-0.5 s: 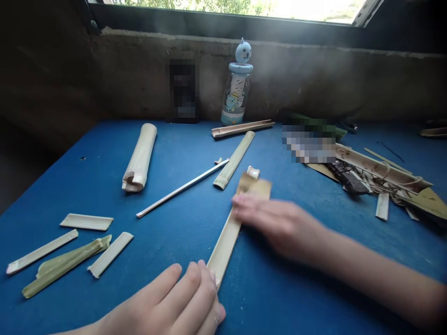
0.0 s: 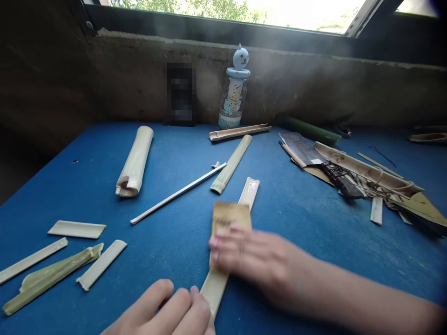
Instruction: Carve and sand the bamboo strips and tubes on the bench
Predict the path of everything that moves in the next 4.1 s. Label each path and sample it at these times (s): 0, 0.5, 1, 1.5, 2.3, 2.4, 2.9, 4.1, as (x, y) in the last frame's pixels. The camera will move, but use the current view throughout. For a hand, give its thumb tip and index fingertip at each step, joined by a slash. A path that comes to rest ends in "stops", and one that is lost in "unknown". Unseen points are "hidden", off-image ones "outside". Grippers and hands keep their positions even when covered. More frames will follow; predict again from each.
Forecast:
long wide split bamboo strip: (224, 232) (220, 224) (217, 216) (237, 229) (234, 265) (250, 264) (227, 256) (229, 241)
brown sandpaper piece: (231, 226) (260, 172) (255, 173) (214, 253) (230, 228) (232, 246) (238, 227) (270, 183)
right hand: (241, 256)/(217, 252) (272, 201)/(249, 191) (265, 195)/(245, 181) (237, 261)/(214, 253) (248, 261)/(219, 253) (259, 292)/(220, 270) (258, 251)/(230, 238) (272, 225)/(243, 213)

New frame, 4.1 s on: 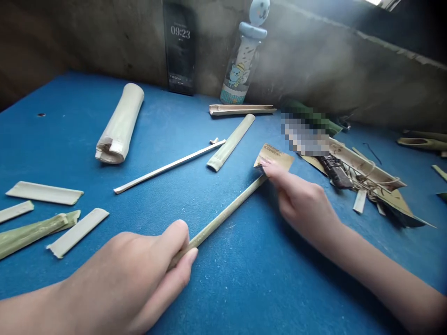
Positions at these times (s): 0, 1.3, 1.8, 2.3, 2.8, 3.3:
long wide split bamboo strip: (221, 217) (212, 215) (213, 209) (215, 204) (214, 193) (236, 166)
brown sandpaper piece: (273, 161) (258, 171) (218, 216) (264, 155) (268, 159) (320, 143)
left hand: (188, 248)/(181, 263) (182, 246)/(168, 257) unknown
right hand: (268, 204)/(240, 191) (255, 197)/(234, 189) (234, 228)/(210, 219) (252, 187)/(230, 183) (267, 171)/(249, 164) (332, 128)/(311, 120)

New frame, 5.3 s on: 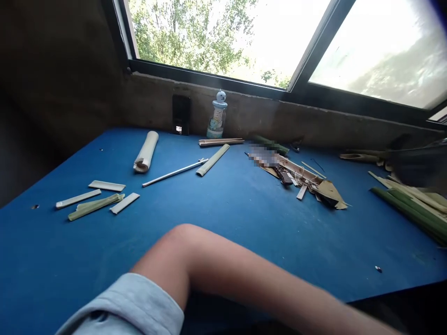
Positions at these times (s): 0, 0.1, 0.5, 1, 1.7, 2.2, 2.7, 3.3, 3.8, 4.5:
long wide split bamboo strip: hidden (313, 141) (223, 178) (213, 203) (207, 212) (211, 212) (216, 208) (209, 214) stops
brown sandpaper piece: hidden (353, 173) (243, 168) (243, 178) (221, 193) (227, 182) (237, 176) (236, 181) (215, 203) (233, 185)

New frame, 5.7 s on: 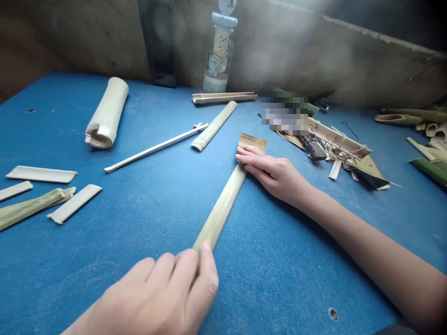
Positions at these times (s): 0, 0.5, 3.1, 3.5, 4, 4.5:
long wide split bamboo strip: (223, 205) (226, 219) (248, 160) (256, 157) (222, 175) (192, 191)
brown sandpaper piece: (251, 149) (230, 174) (252, 141) (342, 120) (298, 135) (281, 152)
left hand: (192, 277)/(209, 254) (201, 286)/(219, 280) unknown
right hand: (248, 168)/(233, 159) (238, 196)/(216, 194) (273, 158)/(252, 148) (353, 118)/(331, 116) (303, 141)/(285, 137) (290, 152)/(273, 155)

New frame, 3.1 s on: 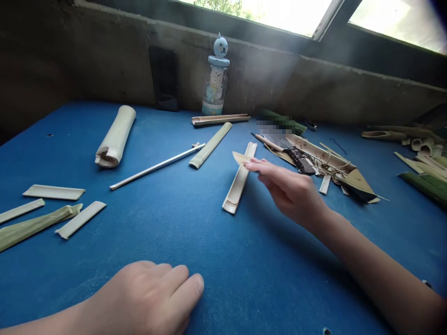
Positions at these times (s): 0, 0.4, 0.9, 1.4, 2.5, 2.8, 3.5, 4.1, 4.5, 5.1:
long wide split bamboo strip: (240, 178) (247, 174) (216, 191) (188, 207) stops
brown sandpaper piece: (243, 161) (316, 145) (283, 156) (269, 170) (261, 172) (259, 180) (253, 178) (255, 181) (245, 186) (237, 202)
long thin bamboo stick: (158, 166) (158, 166) (158, 166) (164, 162) (223, 215) (214, 218) (215, 221) (215, 229) stops
right hand: (261, 176)/(243, 167) (324, 144)/(307, 141) (288, 161)/(273, 156) (277, 170)/(263, 172) (251, 185)/(237, 183) (251, 193)/(235, 187) (251, 191)/(239, 187) (247, 197)/(235, 196) (236, 208)/(226, 211) (235, 213)/(221, 216)

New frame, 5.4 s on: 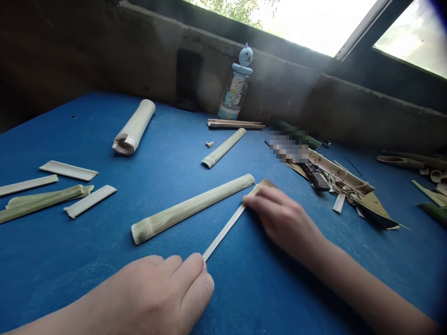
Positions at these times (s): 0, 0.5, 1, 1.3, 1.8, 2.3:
brown sandpaper piece: (259, 191) (256, 206) (257, 193) (247, 206) (264, 188) (242, 214)
right hand: (250, 211)/(237, 212) (249, 212)/(236, 215) (251, 207)/(237, 211) (250, 213)/(233, 215) (250, 210)/(238, 212) (247, 219)/(232, 220)

